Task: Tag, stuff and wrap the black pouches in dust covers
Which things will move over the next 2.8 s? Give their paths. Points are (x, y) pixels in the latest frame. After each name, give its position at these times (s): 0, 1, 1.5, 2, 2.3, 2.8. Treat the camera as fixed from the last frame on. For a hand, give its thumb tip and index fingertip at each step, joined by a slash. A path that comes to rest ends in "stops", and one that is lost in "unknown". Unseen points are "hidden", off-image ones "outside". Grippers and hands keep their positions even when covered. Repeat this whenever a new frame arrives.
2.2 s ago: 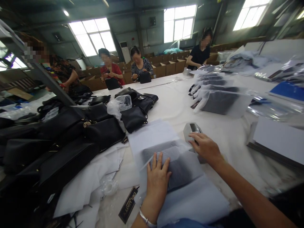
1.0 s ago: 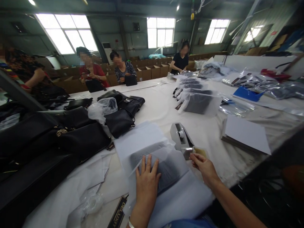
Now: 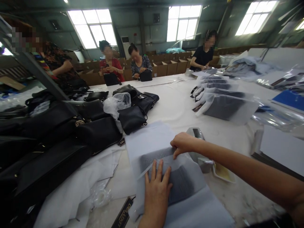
black pouch in white dust cover: (167, 175) (169, 176) (166, 178) (168, 182) (163, 181) (164, 180)
strip of clear tape: (171, 152) (175, 160) (175, 160) hidden hidden hidden
strip of clear tape: hidden (210, 166) (212, 171) (153, 163) (148, 159) (154, 162)
left hand: (169, 182)/(170, 167) (166, 181)/(169, 168) (161, 174)/(161, 161) (148, 162)/(149, 151) (146, 162)/(146, 150) (146, 162)/(150, 152)
right hand: (175, 157)/(177, 149) (217, 170)/(212, 168) (214, 175)/(213, 176) (158, 171)/(160, 170) (152, 167)/(153, 158) (168, 163)/(164, 156)

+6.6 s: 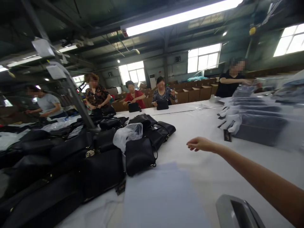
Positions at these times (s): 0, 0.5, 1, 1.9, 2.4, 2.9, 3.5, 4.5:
black zip pouch with gold charm: (140, 156) (138, 156) (128, 185) outside outside outside outside outside
right hand: (187, 147)/(187, 147) (141, 154)/(145, 155) (138, 189)/(144, 177) unknown

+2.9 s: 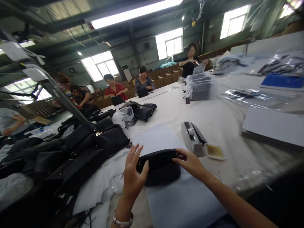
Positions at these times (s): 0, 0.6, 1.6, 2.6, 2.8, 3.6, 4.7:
black zip pouch with gold charm: (159, 167) (165, 166) (168, 165) (166, 164) (167, 161) (164, 161) (161, 160)
black hang tag with string: hidden hidden hidden hidden (196, 151) hidden (189, 150)
left hand: (147, 160)/(143, 146) (175, 151)/(176, 146) (175, 150)/(174, 149) (173, 148)/(173, 148) (174, 146)/(174, 147) (183, 141)/(187, 145) (176, 140)/(179, 140)
right hand: (173, 159)/(172, 152) (181, 151)/(181, 153) (179, 152)/(176, 151) (186, 149)/(184, 151) (194, 148)/(192, 149) (181, 153)/(175, 144) (192, 150)/(188, 148)

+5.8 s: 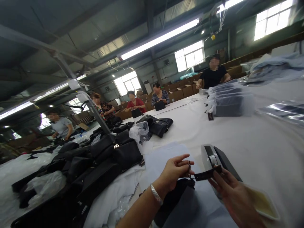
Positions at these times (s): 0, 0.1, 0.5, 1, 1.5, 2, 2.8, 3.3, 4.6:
black hang tag with string: (207, 174) (205, 176) (205, 173) (200, 166) (202, 169) (202, 169) (209, 167) (198, 176) (173, 159)
left hand: (193, 167)/(190, 156) (196, 168)/(192, 158) (196, 170)/(193, 160) (192, 166)/(189, 158) (192, 165)/(188, 157) (192, 165)/(189, 157) (196, 171)/(192, 161) (192, 168)/(187, 157) (164, 162)/(165, 150)
right hand: (215, 173)/(215, 166) (214, 172)/(212, 167) (204, 167)/(208, 150) (200, 160)/(202, 145) (201, 162)/(198, 162) (205, 161)/(202, 159) (214, 161)/(212, 160) (197, 170)/(197, 175) (189, 185)/(188, 161)

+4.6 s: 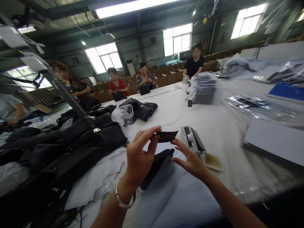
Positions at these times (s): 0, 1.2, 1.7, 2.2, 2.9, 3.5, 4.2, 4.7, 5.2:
black zip pouch with gold charm: (156, 167) (156, 167) (156, 167) (154, 165) (159, 163) (159, 163) (158, 161) (159, 161) (157, 159)
black hang tag with string: (166, 136) (129, 206) (136, 200) (149, 191) (147, 192) hidden hidden hidden hidden
left hand: (157, 139)/(160, 128) (133, 207)/(134, 193) (137, 210)/(142, 208) (132, 177)/(131, 171) (135, 177)/(134, 174) (133, 181)/(135, 180) (134, 174)/(137, 167) (135, 171)/(140, 166) (138, 174)/(141, 169)
right hand: (174, 157)/(174, 138) (137, 199)/(125, 194) (135, 194)/(137, 186) (135, 168)/(137, 162) (139, 178)/(138, 178) (138, 181)/(137, 180) (141, 175)/(141, 172) (142, 174)/(142, 171) (144, 174)/(141, 171)

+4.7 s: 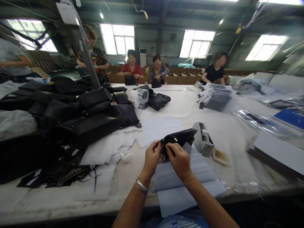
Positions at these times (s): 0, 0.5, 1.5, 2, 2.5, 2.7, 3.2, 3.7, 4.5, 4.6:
black hang tag with string: hidden hidden (176, 169) (178, 168) (176, 165) (176, 165) (176, 165) (173, 162) (180, 167) (182, 170)
left hand: (162, 143)/(164, 141) (164, 146)/(165, 143) (159, 146)/(161, 145) (165, 147)/(165, 146) (164, 147)/(165, 145) (163, 147)/(164, 145) (164, 147)/(164, 146) (164, 147)/(165, 146) (157, 144)/(157, 138) (155, 143)/(154, 135)
right hand: (169, 147)/(166, 145) (170, 147)/(165, 144) (166, 148)/(163, 146) (168, 147)/(165, 147) (170, 147)/(167, 147) (170, 146)/(166, 146) (169, 148)/(166, 146) (170, 147)/(167, 146) (171, 153)/(168, 147) (176, 157)/(169, 150)

